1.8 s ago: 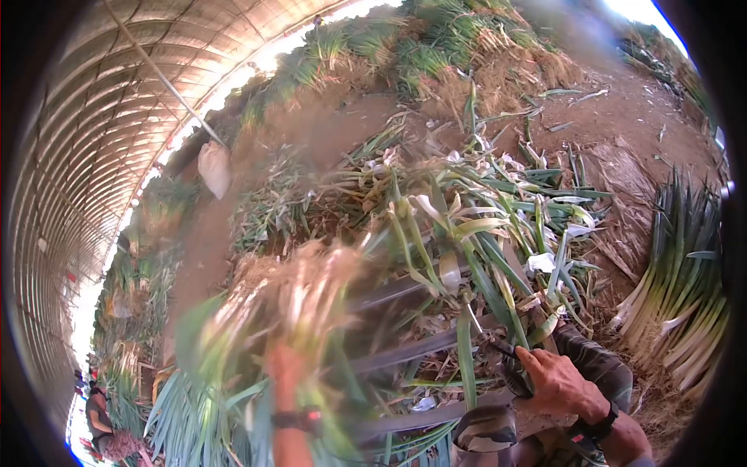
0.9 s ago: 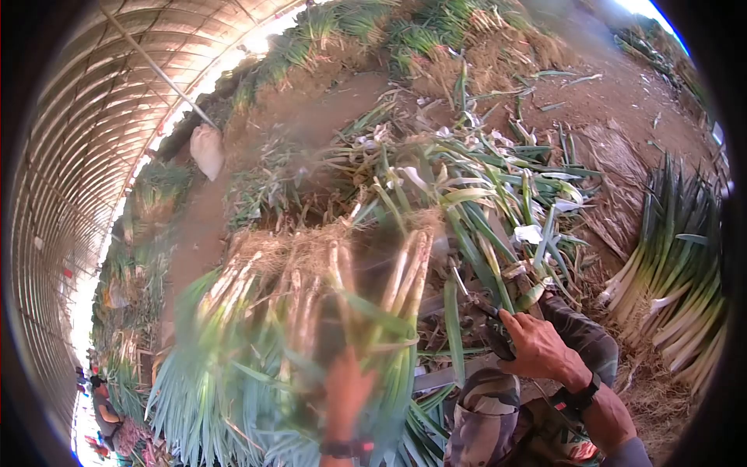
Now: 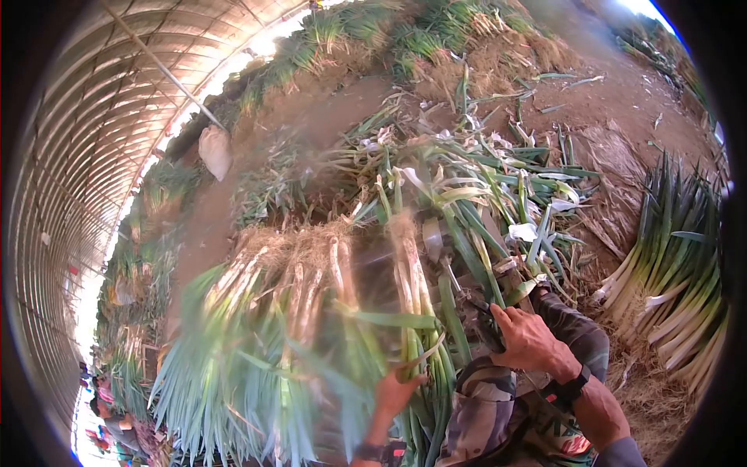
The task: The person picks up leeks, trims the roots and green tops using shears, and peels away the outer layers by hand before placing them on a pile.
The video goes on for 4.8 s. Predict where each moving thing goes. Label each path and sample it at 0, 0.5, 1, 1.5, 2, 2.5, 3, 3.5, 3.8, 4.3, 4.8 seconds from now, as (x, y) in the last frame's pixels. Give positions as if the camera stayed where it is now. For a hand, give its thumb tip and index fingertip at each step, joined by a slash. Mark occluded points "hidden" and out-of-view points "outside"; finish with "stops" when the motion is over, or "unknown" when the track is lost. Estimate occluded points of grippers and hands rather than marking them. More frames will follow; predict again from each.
black trimming tool with metal tip: (484, 320) (484, 317) (482, 326) (480, 327) (479, 333) (473, 373) (459, 351) (437, 302) (427, 286) (449, 306) (479, 343)
handful of long leeks: (411, 344) (396, 333) (396, 335) (395, 335) (398, 335) (398, 340) (400, 328) (397, 324) (399, 319) (401, 320) (405, 330)
left hand: (422, 376)/(408, 363) (385, 340)/(365, 336) (401, 342)/(387, 334) (374, 333)/(367, 336) (378, 318)/(366, 312) (432, 341)/(416, 336) (437, 330)/(421, 325) (436, 333)/(423, 325) (435, 333)/(422, 325) (428, 325)/(416, 320) (438, 343)/(421, 327)
right hand: (495, 359)/(497, 306) (496, 354)/(497, 306) (490, 362)/(493, 312) (489, 364)/(490, 314) (486, 367)/(489, 321) (486, 402)/(488, 373) (467, 378)/(477, 348) (446, 331)/(455, 303) (439, 310)/(447, 290) (462, 339)/(468, 309) (492, 374)/(496, 335)

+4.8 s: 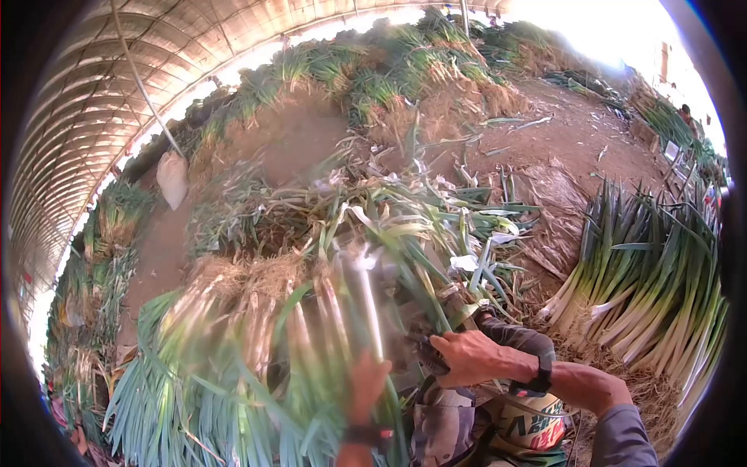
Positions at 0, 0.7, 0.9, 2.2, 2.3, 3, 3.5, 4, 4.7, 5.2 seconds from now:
black trimming tool with metal tip: (427, 353) (404, 390) (392, 387) (388, 355) (392, 358) (378, 388) (357, 352) (338, 328) (385, 375) (388, 362)
handful of long leeks: (356, 353) (349, 369) (349, 369) (357, 365) (358, 368) (352, 368) (348, 366) (346, 363) (349, 364) (359, 369)
left hand: (389, 362)/(372, 350) (360, 384)/(347, 374) (361, 384)/(345, 371) (375, 369)/(363, 366) (367, 372)/(355, 367) (349, 375)/(333, 369) (350, 375)/(335, 370) (345, 375)/(337, 372) (346, 374)/(336, 370) (371, 383)/(354, 370)
right hand: (444, 379)/(443, 345) (428, 413)/(420, 385) (416, 407)/(410, 382) (408, 381)/(407, 353) (412, 387)/(409, 358) (402, 410)/(399, 384) (371, 370)/(373, 347) (357, 347)/(358, 332) (411, 393)/(403, 370) (407, 388)/(405, 357)

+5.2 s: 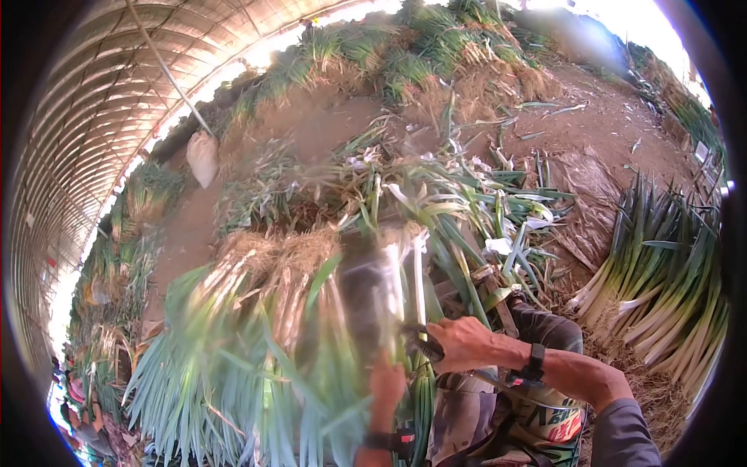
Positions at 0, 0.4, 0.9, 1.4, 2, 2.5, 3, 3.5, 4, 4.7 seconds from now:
black trimming tool with metal tip: (421, 341) (404, 383) (411, 386) (397, 348) (366, 313) (416, 359) (400, 368) (384, 376) (368, 337) (357, 311)
handful of long leeks: (390, 348) (383, 355) (384, 354) (381, 347) (379, 350) (385, 351) (390, 356) (385, 354) (379, 359) (374, 356)
left hand: (400, 362)/(384, 348) (356, 373)/(342, 364) (365, 363)/(355, 356) (373, 357)/(364, 351) (371, 357)/(359, 351) (373, 357)/(363, 353) (367, 379)/(356, 371) (361, 369)/(343, 363) (374, 368)/(355, 368) (357, 353)/(344, 347)
right hand: (438, 369)/(438, 337) (429, 405)/(420, 376) (436, 408)/(431, 380) (413, 370)/(415, 346) (385, 330)/(369, 307) (435, 381)/(428, 349) (421, 392)/(415, 362) (406, 397)/(402, 370) (381, 358)/(374, 330) (373, 332)/(375, 321)

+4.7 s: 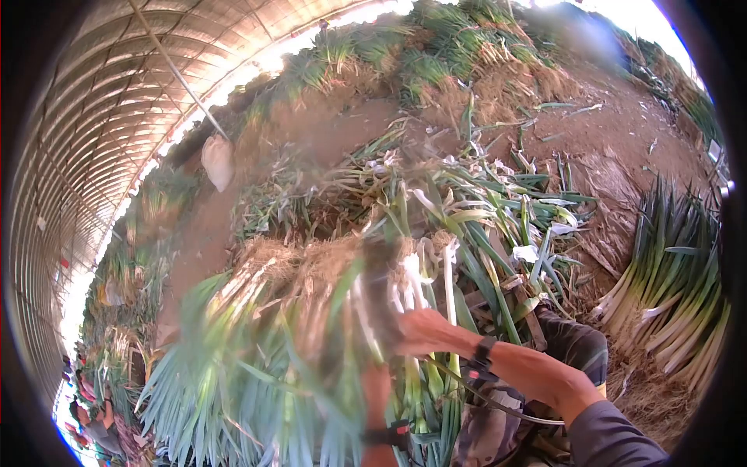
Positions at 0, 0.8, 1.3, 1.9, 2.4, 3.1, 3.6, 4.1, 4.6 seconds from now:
black trimming tool with metal tip: (386, 326) (391, 345) (406, 374) (394, 417) (395, 423) (389, 366) (393, 366) (420, 388) (455, 399)
handful of long leeks: (399, 368) (401, 377) (402, 379) (404, 384) (405, 386) (396, 385) (393, 383) (397, 387) (402, 380)
left hand: (383, 366)/(368, 359) (399, 392)/(387, 379) (406, 402)/(395, 389) (351, 407)/(337, 398) (360, 406)/(347, 399) (370, 406)/(360, 400) (365, 403)/(353, 393) (377, 410)/(365, 402) (399, 403)/(387, 399)
right hand: (403, 347)/(405, 335) (407, 362)/(388, 332) (417, 399)/(422, 367) (413, 439)/(409, 408) (416, 448)/(413, 416) (407, 379)/(409, 365) (405, 392)/(406, 372) (436, 414)/(434, 380) (474, 429)/(466, 391)

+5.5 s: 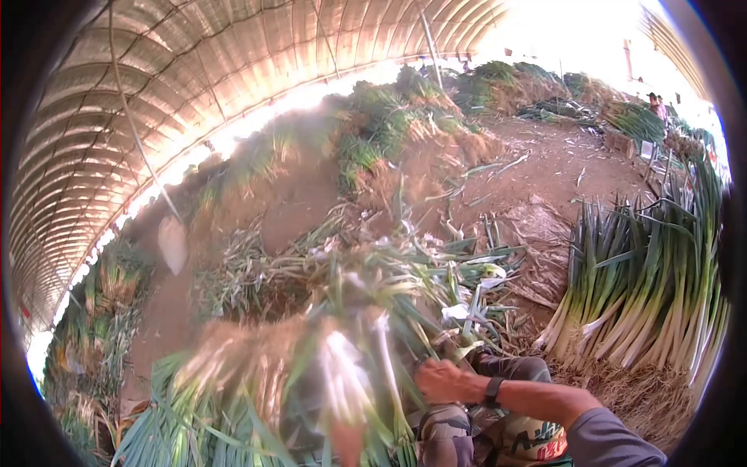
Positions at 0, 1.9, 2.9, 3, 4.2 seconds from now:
handful of long leeks: (356, 409) (358, 377) (352, 397) (354, 398) (330, 434)
left hand: (365, 426)/(336, 422) (356, 413)/(360, 398) (360, 420)/(347, 407) (363, 419)/(348, 406) (367, 461)/(335, 440)
right hand: (427, 396)/(427, 384) (372, 402)/(377, 407) (363, 436)/(360, 427) (366, 438)/(362, 428) (383, 415)/(399, 362)

